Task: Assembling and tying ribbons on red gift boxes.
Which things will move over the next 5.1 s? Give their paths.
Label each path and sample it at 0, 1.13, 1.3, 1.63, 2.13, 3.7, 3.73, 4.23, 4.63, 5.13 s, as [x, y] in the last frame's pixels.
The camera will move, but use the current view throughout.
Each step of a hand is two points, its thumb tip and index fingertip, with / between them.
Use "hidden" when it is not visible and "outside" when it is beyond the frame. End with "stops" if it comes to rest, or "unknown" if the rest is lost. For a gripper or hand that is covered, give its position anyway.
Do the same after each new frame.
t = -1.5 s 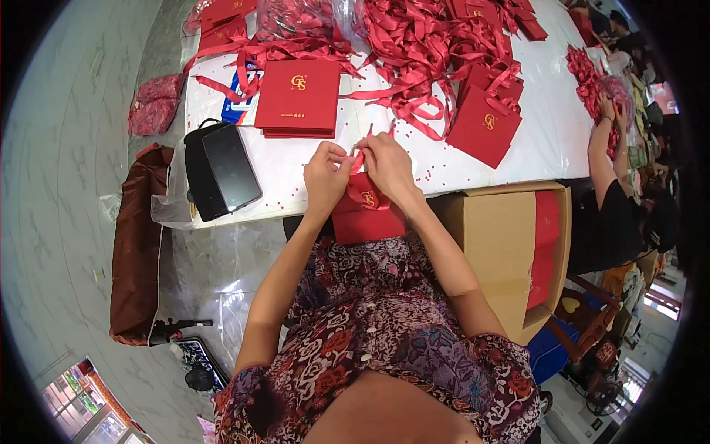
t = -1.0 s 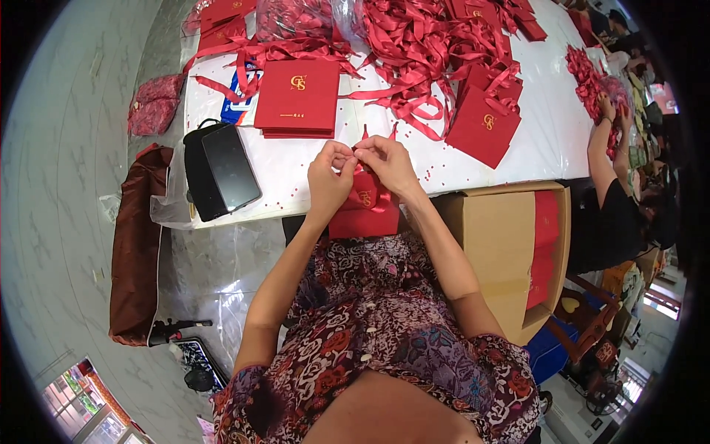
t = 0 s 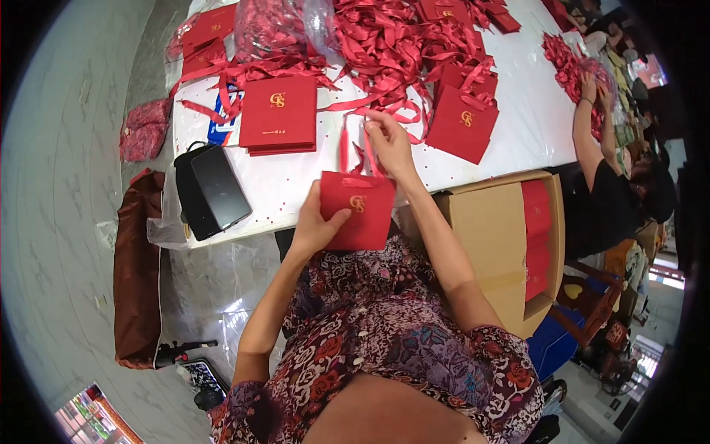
red gift bag with gold logo: [356, 211] [456, 128] [458, 112] [460, 103] [462, 126] stops
red gift bag with gold logo: [278, 112] [278, 112] [278, 112] [277, 111] [284, 120] [339, 179] [339, 179] [339, 179] [346, 184] [346, 186]
red satin ribbon: hidden hidden hidden hidden [389, 115] [337, 186] [337, 186] [343, 185] [352, 200] [351, 190]
left hand: [347, 207]/[332, 184] [307, 155]/[303, 140] [299, 151]/[293, 131] [303, 153]/[294, 119] [298, 163]/[310, 143] [341, 174]/[345, 175] [342, 175]/[346, 174] [352, 181]/[351, 177] [342, 162]/[332, 145] [344, 164]/[339, 147]
right hand: [367, 125]/[368, 117] [451, 147]/[487, 125] [456, 131]/[483, 108] [459, 129]/[475, 106] [388, 127]/[388, 113] [347, 178]/[349, 175] [345, 174]/[346, 173] [347, 168]/[350, 167] [361, 163]/[365, 162] [359, 158]/[365, 159]

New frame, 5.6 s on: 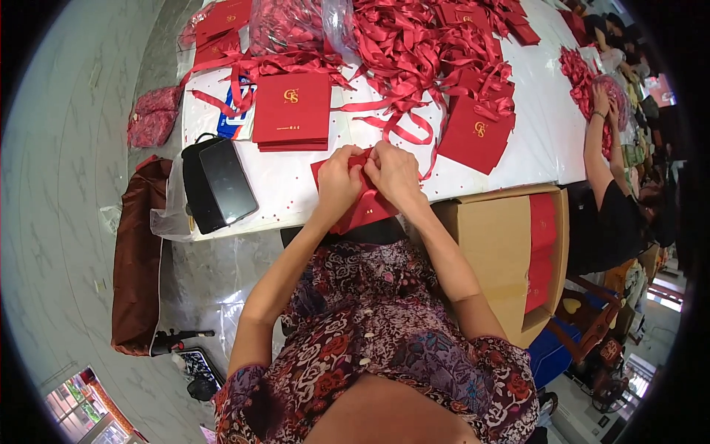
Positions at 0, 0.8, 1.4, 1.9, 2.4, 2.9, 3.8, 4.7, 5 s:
red gift bag with gold logo: [355, 191] [345, 194] [342, 189] [352, 199] [348, 199] [359, 199] [366, 203] [374, 200] [361, 204]
red satin ribbon: [367, 185] [373, 180] [369, 182] [364, 188] [350, 188] [356, 190] [360, 202] [354, 188] [353, 197]
left hand: [357, 166]/[357, 152] [358, 171]/[356, 163] [360, 172]/[362, 165] [335, 156]/[345, 148] [326, 158]/[338, 149] [342, 191]/[327, 158] [344, 182]/[342, 166] [348, 179]/[342, 176] [343, 177]/[333, 172]
right hand: [369, 160]/[377, 159] [372, 151]/[373, 151] [365, 166]/[363, 168] [370, 145]/[373, 140] [333, 187]/[334, 179] [351, 178]/[356, 174] [353, 179]/[362, 178] [351, 181]/[361, 182] [354, 173]/[355, 171]

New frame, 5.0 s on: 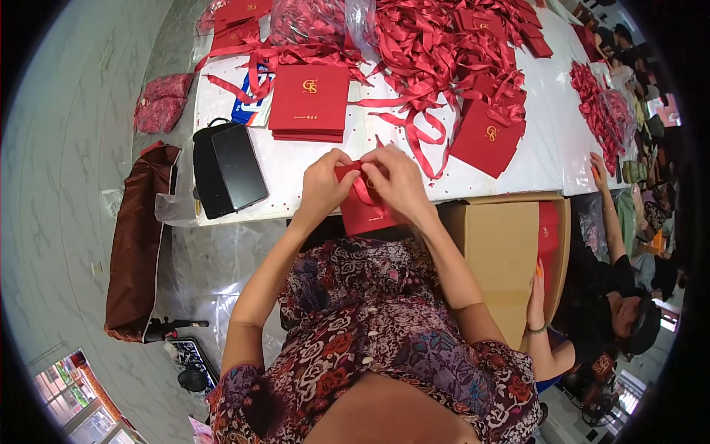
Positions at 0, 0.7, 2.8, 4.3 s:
red gift bag with gold logo: [372, 199] [369, 205] [359, 206] [348, 194]
red satin ribbon: [364, 191] [362, 183] [362, 187] [346, 138]
left hand: [355, 170]/[345, 164] [358, 175]/[350, 172] [337, 203]/[329, 176] [358, 186]/[356, 159]
right hand: [368, 167]/[368, 165] [365, 140]/[368, 142] [373, 144]/[373, 141] [382, 139]/[384, 136]

